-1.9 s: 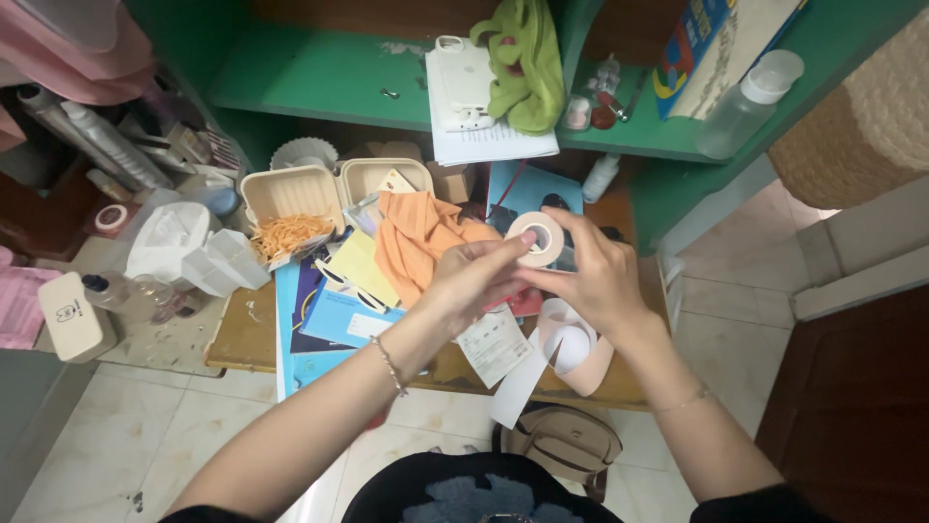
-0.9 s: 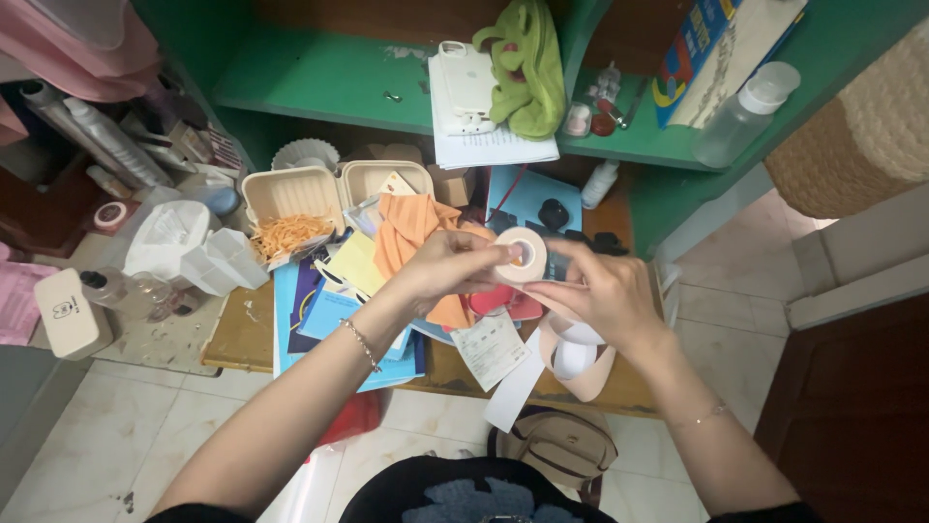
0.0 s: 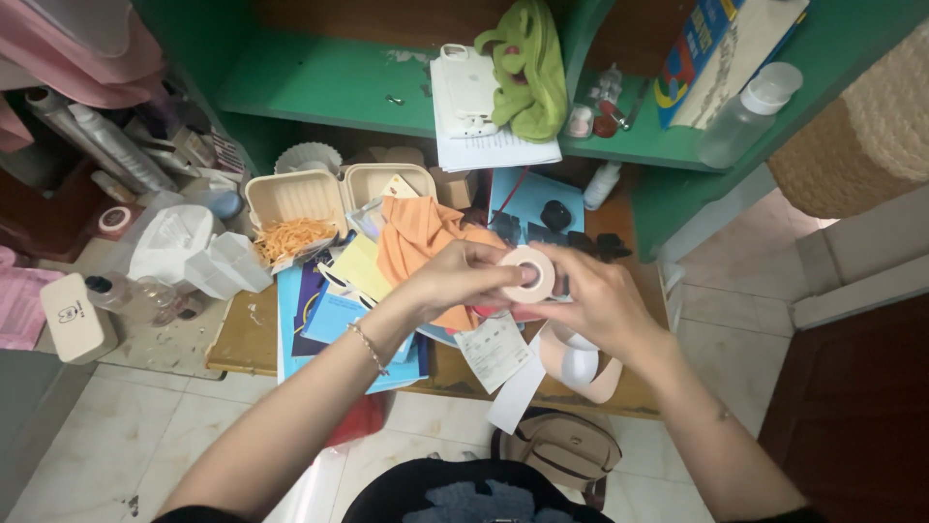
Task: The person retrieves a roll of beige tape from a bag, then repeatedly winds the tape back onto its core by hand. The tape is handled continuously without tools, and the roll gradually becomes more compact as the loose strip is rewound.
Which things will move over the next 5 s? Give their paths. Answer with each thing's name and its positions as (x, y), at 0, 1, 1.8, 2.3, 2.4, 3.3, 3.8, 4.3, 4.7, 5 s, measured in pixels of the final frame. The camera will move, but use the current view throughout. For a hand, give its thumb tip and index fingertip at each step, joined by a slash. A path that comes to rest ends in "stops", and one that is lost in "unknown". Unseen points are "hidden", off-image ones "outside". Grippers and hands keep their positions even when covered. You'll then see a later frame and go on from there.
roll of beige tape: (525, 275) (537, 250) (535, 265) (544, 274) (544, 289) (538, 280) (535, 260) (515, 301) (530, 254) (538, 295)
left hand: (531, 275)/(523, 267) (544, 249)/(529, 255) (537, 265)/(528, 255) (544, 276)/(535, 279) (543, 292)/(537, 291) (534, 282)/(524, 280) (534, 259)/(533, 268) (518, 296)/(519, 303) (536, 253)/(532, 263) (539, 306)/(535, 302)
right hand: (525, 306)/(532, 244) (532, 284)/(548, 230) (536, 302)/(543, 247) (533, 304)/(554, 255) (528, 323)/(540, 265) (527, 313)/(538, 251) (529, 289)/(548, 239) (524, 335)/(524, 277) (536, 290)/(555, 245) (524, 332)/(529, 269)

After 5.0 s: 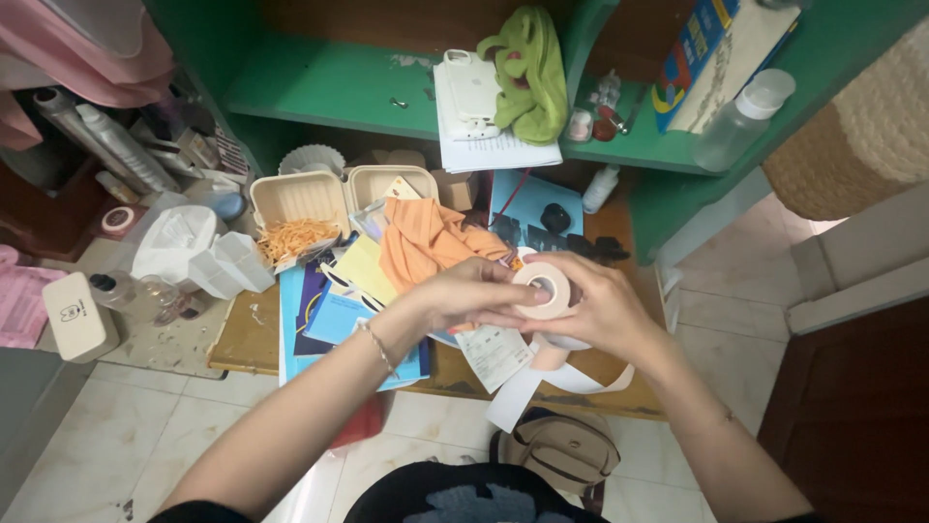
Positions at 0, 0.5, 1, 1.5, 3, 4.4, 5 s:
roll of beige tape: (541, 291) (538, 249) (541, 265) (540, 256) (546, 262) (539, 261) (539, 295)
left hand: (543, 300)/(538, 298) (540, 246)/(539, 256) (541, 265)/(530, 274) (538, 255)/(533, 262) (538, 248)/(523, 241) (547, 265)/(535, 276) (546, 304)/(544, 302)
right hand: (527, 327)/(532, 266) (531, 284)/(558, 237) (537, 296)/(549, 241) (534, 291)/(550, 232) (531, 284)/(545, 232) (538, 300)/(556, 227) (530, 337)/(527, 262)

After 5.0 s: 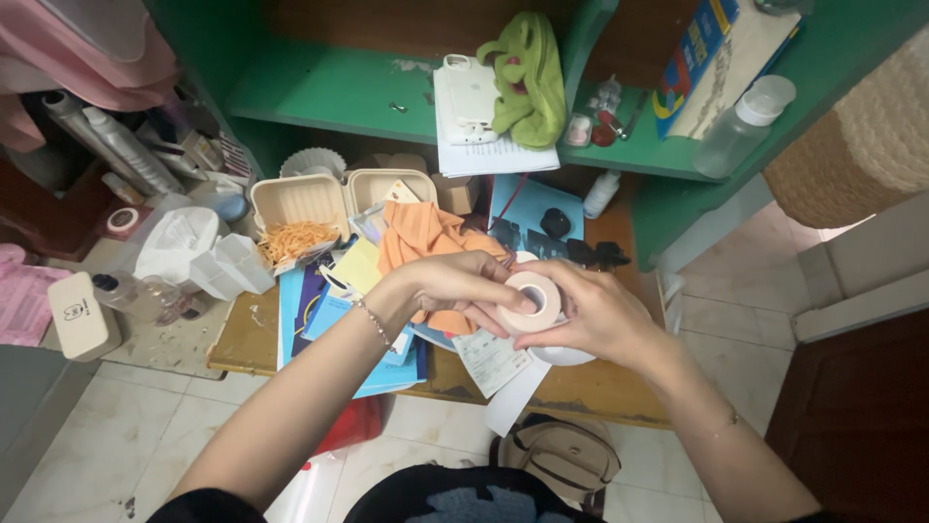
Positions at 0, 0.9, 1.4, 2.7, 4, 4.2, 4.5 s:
roll of beige tape: (530, 302) (544, 277) (533, 283) (531, 295) (543, 269) (543, 266) (527, 282)
left hand: (536, 311)/(535, 309) (544, 283)/(532, 286) (534, 281)/(535, 277) (533, 291)/(529, 292) (532, 264)/(521, 252) (539, 270)/(531, 263) (523, 282)/(522, 280)
right hand: (520, 344)/(517, 268) (529, 314)/(546, 247) (526, 319)/(532, 256) (537, 328)/(526, 263) (535, 293)/(551, 238) (535, 294)/(554, 238) (539, 312)/(544, 258)

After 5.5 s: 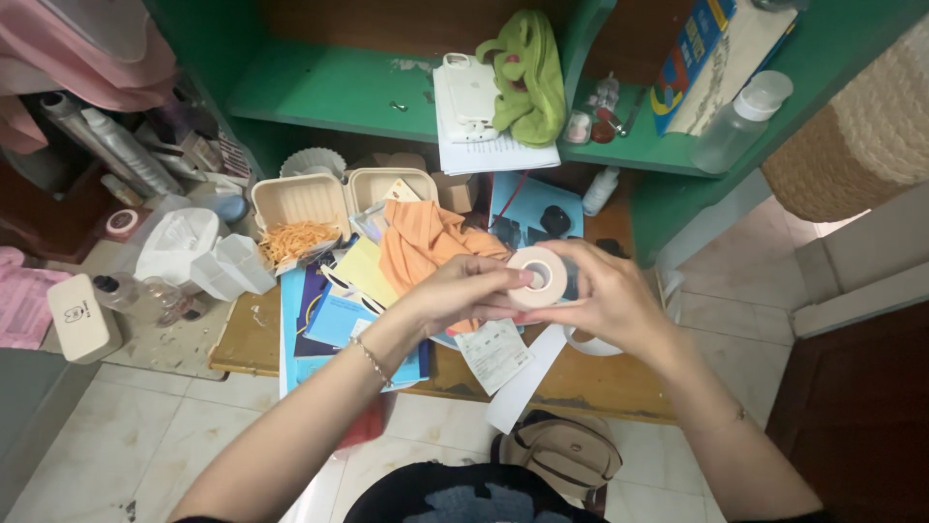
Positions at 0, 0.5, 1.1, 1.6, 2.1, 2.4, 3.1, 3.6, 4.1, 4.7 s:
roll of beige tape: (536, 278) (526, 259) (522, 272) (550, 240) (541, 257) (530, 281) (535, 241) (528, 233) (533, 259) (543, 256)
left hand: (532, 277)/(531, 282) (525, 254)/(523, 268) (520, 268)/(520, 280) (547, 253)/(532, 253) (543, 263)/(534, 266) (528, 282)/(523, 291) (537, 240)/(523, 247) (529, 236)/(512, 240) (527, 263)/(517, 257) (522, 252)/(516, 239)
right hand: (531, 319)/(540, 251) (538, 299)/(557, 252) (545, 307)/(546, 242) (536, 279)/(557, 217) (551, 292)/(553, 220) (535, 323)/(524, 246) (537, 279)/(550, 220) (534, 272)/(559, 213) (533, 295)/(544, 234) (542, 286)/(553, 229)

